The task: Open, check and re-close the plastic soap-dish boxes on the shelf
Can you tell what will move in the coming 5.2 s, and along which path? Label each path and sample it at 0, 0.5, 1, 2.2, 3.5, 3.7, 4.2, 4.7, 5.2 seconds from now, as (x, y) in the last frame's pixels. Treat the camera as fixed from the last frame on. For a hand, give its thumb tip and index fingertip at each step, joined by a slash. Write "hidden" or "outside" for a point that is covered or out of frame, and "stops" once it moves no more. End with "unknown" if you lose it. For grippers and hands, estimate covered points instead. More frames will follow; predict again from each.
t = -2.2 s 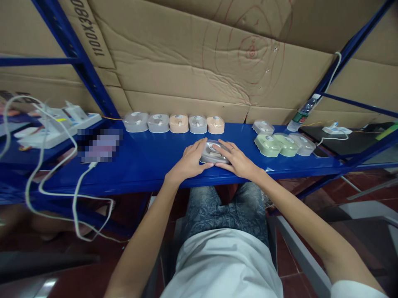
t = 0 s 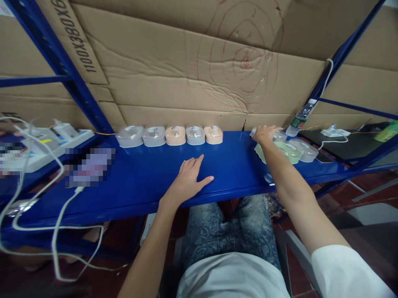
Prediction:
grey soap dish: (256, 133) (260, 133) (267, 134) stops
clear soap dish lid: (256, 131) (260, 131) (267, 132) stops
peach slotted soap dish tray: (213, 136) (213, 136) (213, 136) (212, 172) (210, 171) (210, 170) (215, 154) (219, 153) (212, 166)
clear soap dish lid: (213, 131) (213, 131) (213, 131) (212, 166) (223, 150) stops
cream soap dish base: hidden hidden hidden (213, 181) (209, 179) (209, 179) (211, 172) (211, 172) (208, 177)
right hand: (256, 136)/(260, 132) (257, 134)/(265, 131) (214, 138)/(217, 124) (212, 181)/(207, 156) (210, 184)/(203, 163) (210, 183)/(203, 164) (221, 160)/(215, 151) (220, 160)/(227, 140) (213, 175)/(213, 149)

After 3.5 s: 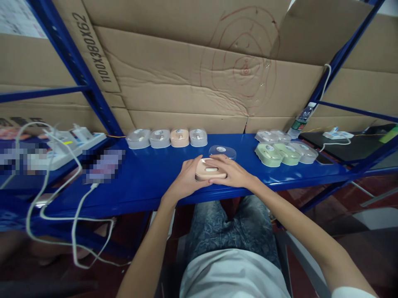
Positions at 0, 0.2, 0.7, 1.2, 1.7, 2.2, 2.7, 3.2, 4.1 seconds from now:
peach slotted soap dish tray: (210, 170) (210, 169) (214, 154) (218, 153) (211, 165) (211, 167) (222, 147) (213, 164) (211, 168)
right hand: (210, 182)/(204, 163) (211, 182)/(204, 164) (220, 160)/(216, 152) (220, 160)/(227, 142) (213, 175)/(213, 150) (211, 178)/(211, 152) (225, 158)/(229, 141) (213, 177)/(216, 150) (211, 180)/(209, 159)

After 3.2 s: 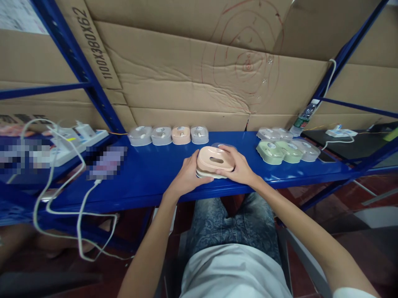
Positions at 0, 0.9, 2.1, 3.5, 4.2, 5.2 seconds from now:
peach slotted soap dish tray: (216, 161) (213, 164) (214, 165) (213, 166) (213, 166) (237, 139)
clear soap dish lid: (221, 146) (221, 146) (222, 147) (213, 161) (213, 161) (237, 135)
right hand: (215, 174)/(218, 148) (213, 177)/(211, 157) (229, 152)/(225, 148) (217, 173)/(211, 154) (217, 174)/(209, 155) (235, 140)/(242, 136)

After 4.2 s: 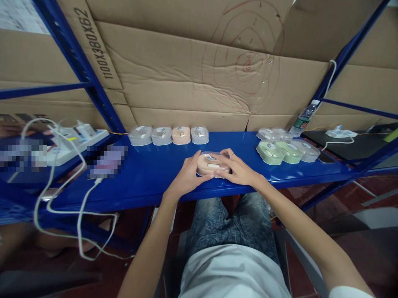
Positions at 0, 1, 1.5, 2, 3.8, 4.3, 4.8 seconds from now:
peach slotted soap dish tray: (213, 166) (237, 139) (245, 138) (252, 137) (255, 137) stops
clear soap dish lid: (213, 161) (237, 136) (245, 135) (252, 133) (256, 134) stops
grey slotted soap dish tray: (200, 136) (200, 136) (200, 136) (200, 136) (213, 162) stops
clear soap dish lid: (200, 132) (200, 132) (200, 132) (200, 132) (213, 157) stops
right hand: (216, 174)/(209, 155) (235, 141)/(242, 136) unknown

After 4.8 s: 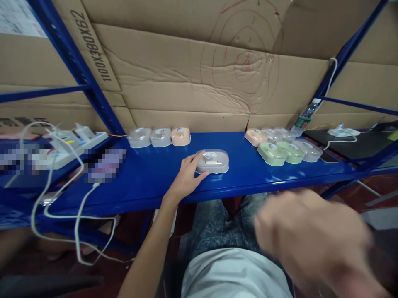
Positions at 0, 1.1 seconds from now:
clear soap dish lid: (212, 157) (220, 146)
left hand: (207, 171)/(206, 152) (209, 175)/(196, 149)

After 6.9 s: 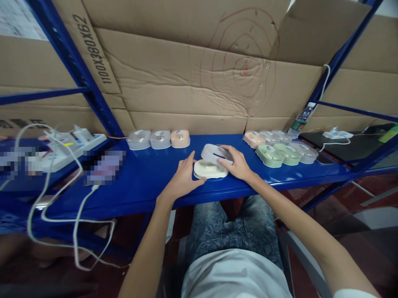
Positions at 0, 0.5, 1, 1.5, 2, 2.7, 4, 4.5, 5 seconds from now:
grey slotted soap dish tray: (216, 156) (210, 166) (212, 167) (213, 167) (211, 167) (212, 168) (210, 168) (229, 150) (239, 141)
clear soap dish lid: (226, 149) (226, 149) (223, 149) (226, 151) (212, 159) (213, 162) (210, 163) (229, 146) (239, 138)
left hand: (207, 177)/(197, 151) (206, 177)/(196, 151) (207, 178)/(202, 157) (207, 177)/(202, 157) (207, 177)/(195, 150) (206, 177)/(195, 152) (205, 177)/(195, 153) (205, 175)/(196, 153) (205, 175)/(201, 159)
right hand: (218, 160)/(218, 148) (211, 176)/(207, 156) (224, 155)/(220, 144) (223, 159)/(225, 150) (214, 165)/(210, 154) (213, 172)/(208, 160) (212, 174)/(204, 161) (226, 157)/(229, 144) (234, 146)/(243, 136)

